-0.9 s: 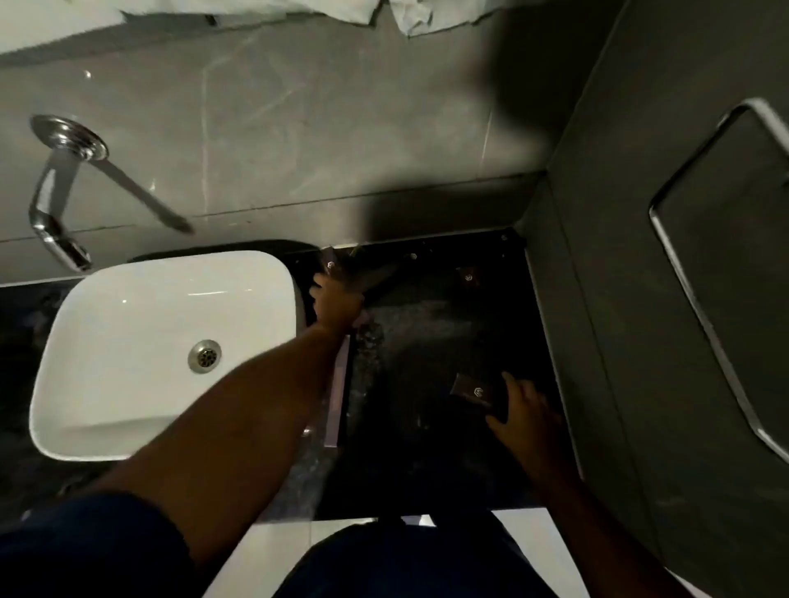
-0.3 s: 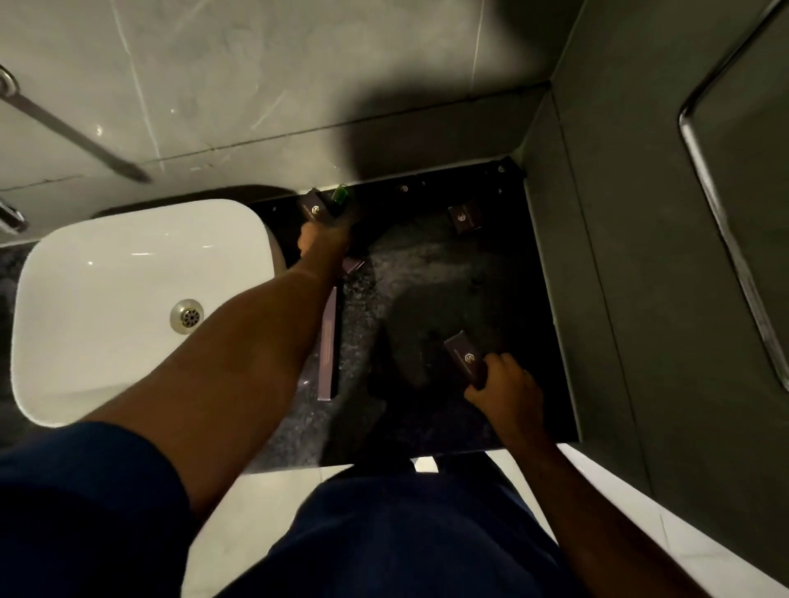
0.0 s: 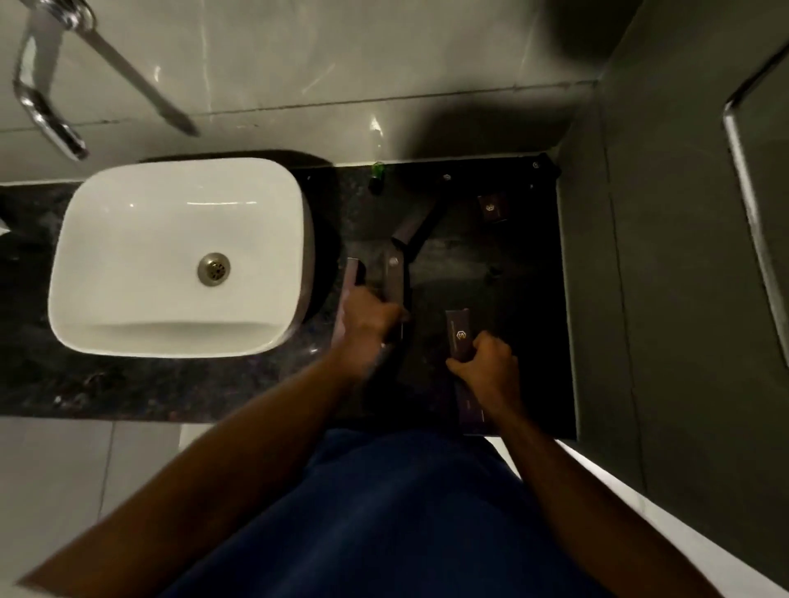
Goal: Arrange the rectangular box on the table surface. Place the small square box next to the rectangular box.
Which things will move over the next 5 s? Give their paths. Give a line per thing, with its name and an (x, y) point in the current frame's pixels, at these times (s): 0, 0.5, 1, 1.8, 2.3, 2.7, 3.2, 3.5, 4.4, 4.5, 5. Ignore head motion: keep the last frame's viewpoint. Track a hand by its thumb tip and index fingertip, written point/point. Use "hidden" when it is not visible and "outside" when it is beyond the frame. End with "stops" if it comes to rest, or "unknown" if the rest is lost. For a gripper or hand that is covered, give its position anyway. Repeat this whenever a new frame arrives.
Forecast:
long brown rectangular box: (394, 290) (363, 338) (359, 343) stops
long brown rectangular box: (465, 365) (401, 345) (394, 335) stops
slim brown rectangular box: (346, 300) (346, 300) (346, 273) (377, 257) (468, 345) stops
slim brown rectangular box: (424, 208) (424, 208) (424, 208) (482, 322) (505, 342) stops
small square brown box: (491, 208) (491, 208) (491, 208) (491, 208) (491, 208) (491, 208) (491, 208) (460, 219) (370, 252) (369, 253) (359, 258)
small square brown box: (538, 169) (538, 169) (538, 169) (538, 169) (538, 169) (538, 169) (538, 169) (501, 191) (397, 255) stops
left hand: (407, 311)/(385, 295) (377, 368)/(364, 354) (360, 308)/(348, 275) (374, 238)/(368, 237) (469, 309)/(464, 304) (459, 286)/(460, 302) (466, 206)/(452, 188) (498, 215)/(491, 202) (373, 251)/(376, 242) (369, 255)/(373, 248) (365, 201)/(341, 178)
right hand: (446, 365)/(471, 356) (389, 346)/(413, 331) (420, 248)/(444, 247) (466, 350)/(488, 336) (495, 365)/(507, 348) (497, 365)/(515, 337) (530, 214)/(541, 194) (530, 180)/(533, 155) (401, 274)/(396, 243) (399, 275)/(395, 244) (489, 252)/(489, 216)

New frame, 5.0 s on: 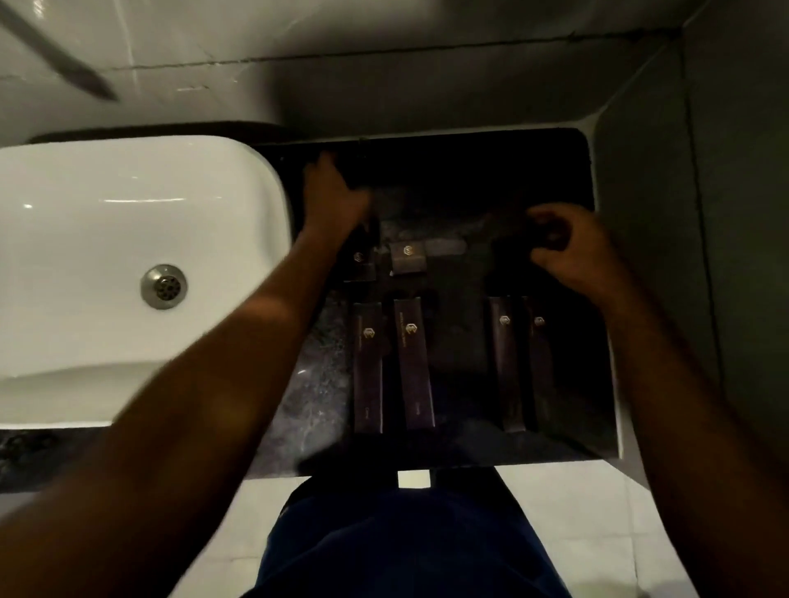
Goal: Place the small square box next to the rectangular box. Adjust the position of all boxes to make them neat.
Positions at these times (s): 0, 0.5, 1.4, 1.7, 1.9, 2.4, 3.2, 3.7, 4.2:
small green bottle: hidden (442, 176) (493, 260) (503, 264) (503, 264) (503, 264) (503, 264) (503, 264) hidden
small dark bottle: (505, 252) (521, 265) (530, 263) (524, 265) (524, 265) (524, 265) (524, 265) (524, 265) hidden
left hand: (368, 192)/(332, 160) (444, 178)/(429, 163) (493, 271)/(491, 257) (499, 346)/(478, 315) (516, 362)/(487, 314) (517, 361)/(495, 316) (382, 364)/(350, 338) (377, 354)/(345, 331) (382, 262)/(349, 229)
right hand: (529, 255)/(528, 209) (517, 285)/(523, 254) (548, 286)/(549, 250) (539, 345)/(557, 329) (528, 351)/(544, 335) (531, 348)/(544, 338) (396, 382)/(427, 342) (401, 371)/(441, 333) (405, 269)/(420, 222)

